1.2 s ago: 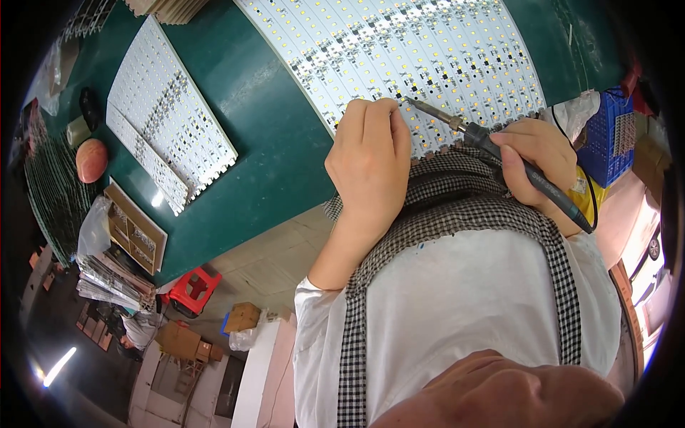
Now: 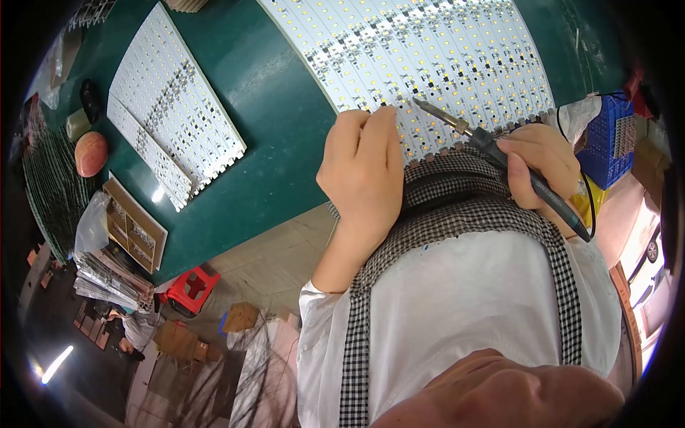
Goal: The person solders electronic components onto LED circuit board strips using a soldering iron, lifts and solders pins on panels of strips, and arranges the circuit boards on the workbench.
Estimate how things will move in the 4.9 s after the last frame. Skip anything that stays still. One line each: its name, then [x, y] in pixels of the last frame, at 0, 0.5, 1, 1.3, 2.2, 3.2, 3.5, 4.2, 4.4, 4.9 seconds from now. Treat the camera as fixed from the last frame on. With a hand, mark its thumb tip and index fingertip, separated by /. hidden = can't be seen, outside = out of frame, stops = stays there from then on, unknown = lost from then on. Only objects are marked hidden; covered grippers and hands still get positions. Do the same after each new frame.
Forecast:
soldering iron with dark handle: [499, 153] [483, 156] [496, 150] [489, 148] hidden [503, 122] [499, 120] [516, 119] stops
thin solder wire: hidden [389, 109] [389, 110] [388, 110] hidden [386, 112] [389, 111] [399, 107] [404, 104] [398, 109]
left hand: [387, 122]/[386, 118] [383, 122]/[381, 118] [369, 133]/[366, 126] [378, 123]/[375, 118] [362, 133]/[361, 130] [382, 128]/[378, 123] [383, 128]/[380, 124] [393, 123]/[390, 120] [396, 118]/[396, 114] [393, 123]/[392, 119]
right hand: [508, 149]/[507, 142] [491, 150]/[489, 143] [510, 146]/[504, 140] [497, 140]/[492, 133] unknown

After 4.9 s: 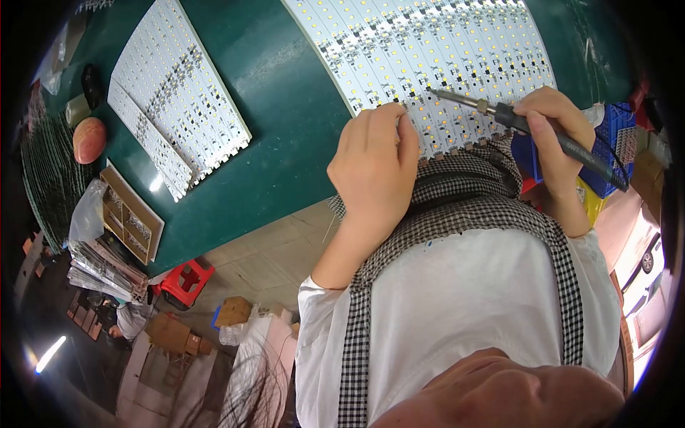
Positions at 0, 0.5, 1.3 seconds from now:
soldering iron with dark handle: [524, 125] [483, 157] [479, 159]
thin solder wire: [407, 106] [383, 115] [386, 111]
left hand: [401, 120]/[401, 116] [373, 130]/[372, 126] [379, 122]/[378, 118]
right hand: [527, 114]/[520, 109] [477, 166]/[483, 142] [467, 168]/[475, 147]

